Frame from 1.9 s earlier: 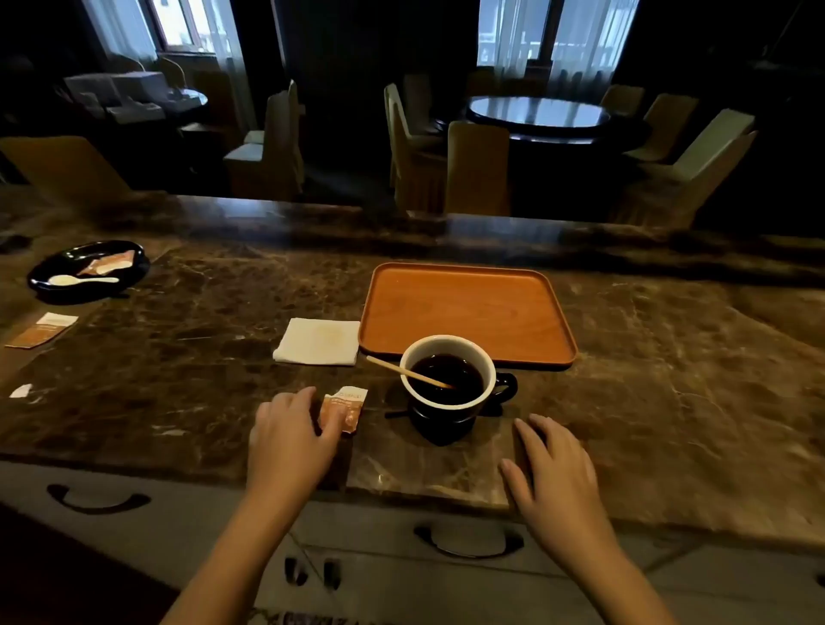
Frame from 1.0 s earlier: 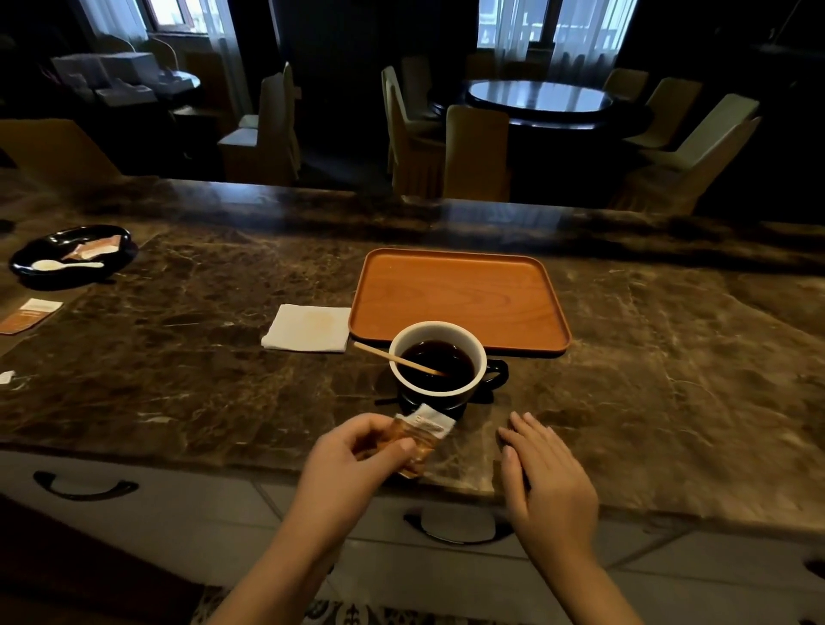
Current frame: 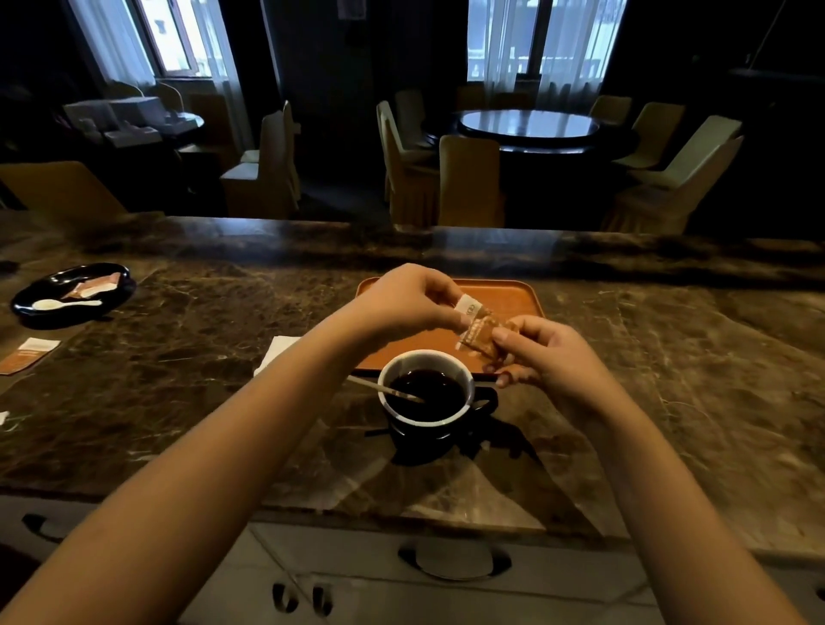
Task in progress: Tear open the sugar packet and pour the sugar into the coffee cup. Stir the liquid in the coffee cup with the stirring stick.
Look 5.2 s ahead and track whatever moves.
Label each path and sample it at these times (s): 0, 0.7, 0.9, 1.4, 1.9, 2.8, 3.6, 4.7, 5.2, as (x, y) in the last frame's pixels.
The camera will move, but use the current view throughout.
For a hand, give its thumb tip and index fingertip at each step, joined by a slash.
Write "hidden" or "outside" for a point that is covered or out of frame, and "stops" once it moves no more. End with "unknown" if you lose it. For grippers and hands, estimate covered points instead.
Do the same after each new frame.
orange and white sugar packet: (480, 329) (444, 333) (442, 337) (441, 334) (444, 334) (443, 336) (446, 337) (439, 315) (324, 329)
left hand: (472, 320)/(475, 311) (434, 335)/(434, 340) (436, 341)/(434, 346) (435, 337)/(432, 344) (439, 335)/(433, 345) (440, 336)/(437, 346) (444, 342)/(440, 351) (431, 299)/(432, 298) (311, 308)/(319, 316)
right hand: (489, 335)/(480, 341) (455, 345)/(452, 343) (454, 348)/(451, 346) (454, 347)/(450, 344) (455, 346)/(451, 342) (454, 346)/(452, 344) (448, 344)/(451, 348) (453, 325)/(448, 325) (394, 370)/(386, 350)

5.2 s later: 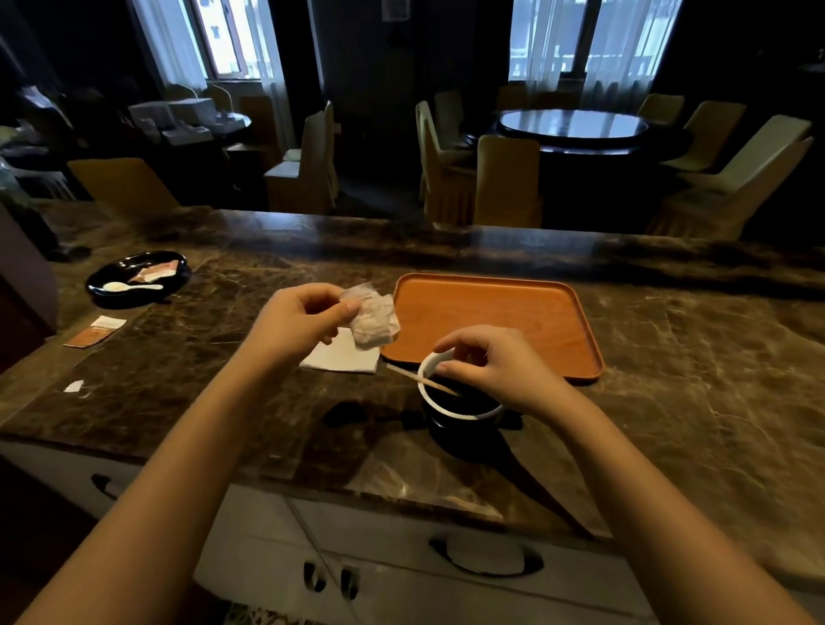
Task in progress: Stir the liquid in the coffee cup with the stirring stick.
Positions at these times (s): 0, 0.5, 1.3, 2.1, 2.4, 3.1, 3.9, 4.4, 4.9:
orange and white sugar packet: (373, 317) (339, 412) (332, 406) stops
wooden stirring stick: (420, 379) (401, 365) (492, 366) (486, 378) (514, 383) (494, 386) (489, 374) (511, 375) (471, 361)
left hand: (359, 298)/(366, 305) (334, 390)/(337, 398) (417, 432)/(407, 395) (421, 431)/(404, 386) stops
right hand: (436, 362)/(428, 343) (399, 368)/(399, 366) (491, 341)/(487, 346) (497, 364)/(484, 369) (521, 354)/(510, 368) (501, 360)/(489, 370) (502, 361)/(489, 367) (516, 346)/(508, 363) (469, 348)/(461, 349)

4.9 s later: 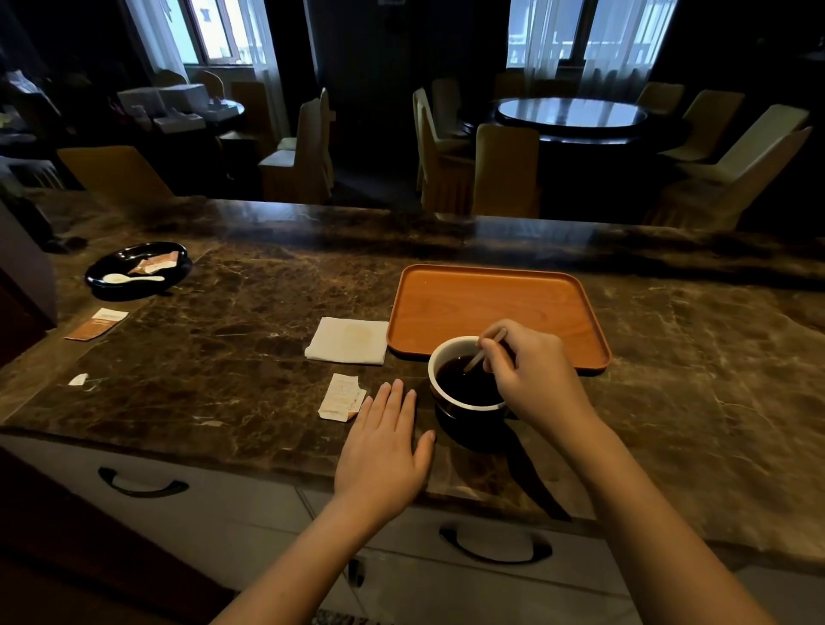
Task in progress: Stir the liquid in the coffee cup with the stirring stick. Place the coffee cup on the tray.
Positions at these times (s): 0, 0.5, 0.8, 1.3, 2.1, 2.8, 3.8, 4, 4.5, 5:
wooden stirring stick: (483, 352) (524, 364) (527, 338) (525, 341) (359, 344) (373, 371) stops
black coffee cup with white interior: (474, 385) (474, 385) (474, 385) (474, 385) (474, 385) (474, 385) (474, 385) (474, 385) (477, 384) (515, 347)
left hand: (432, 426)/(415, 377) (432, 424)/(414, 377) (433, 422)/(414, 377) (430, 421)/(417, 379) (306, 394)/(286, 362) (307, 393)/(287, 360) (308, 392)/(288, 361) (312, 390)/(287, 361) (316, 390)/(291, 360) (458, 382)/(433, 341)
right hand: (481, 339)/(473, 340) (520, 345)/(515, 353) (533, 321)/(523, 323) (536, 334)/(523, 330) (362, 366)/(353, 345) (362, 408)/(365, 379) (530, 375)/(517, 382) (526, 372)/(522, 399) (529, 374)/(526, 401) (568, 338)/(556, 369)

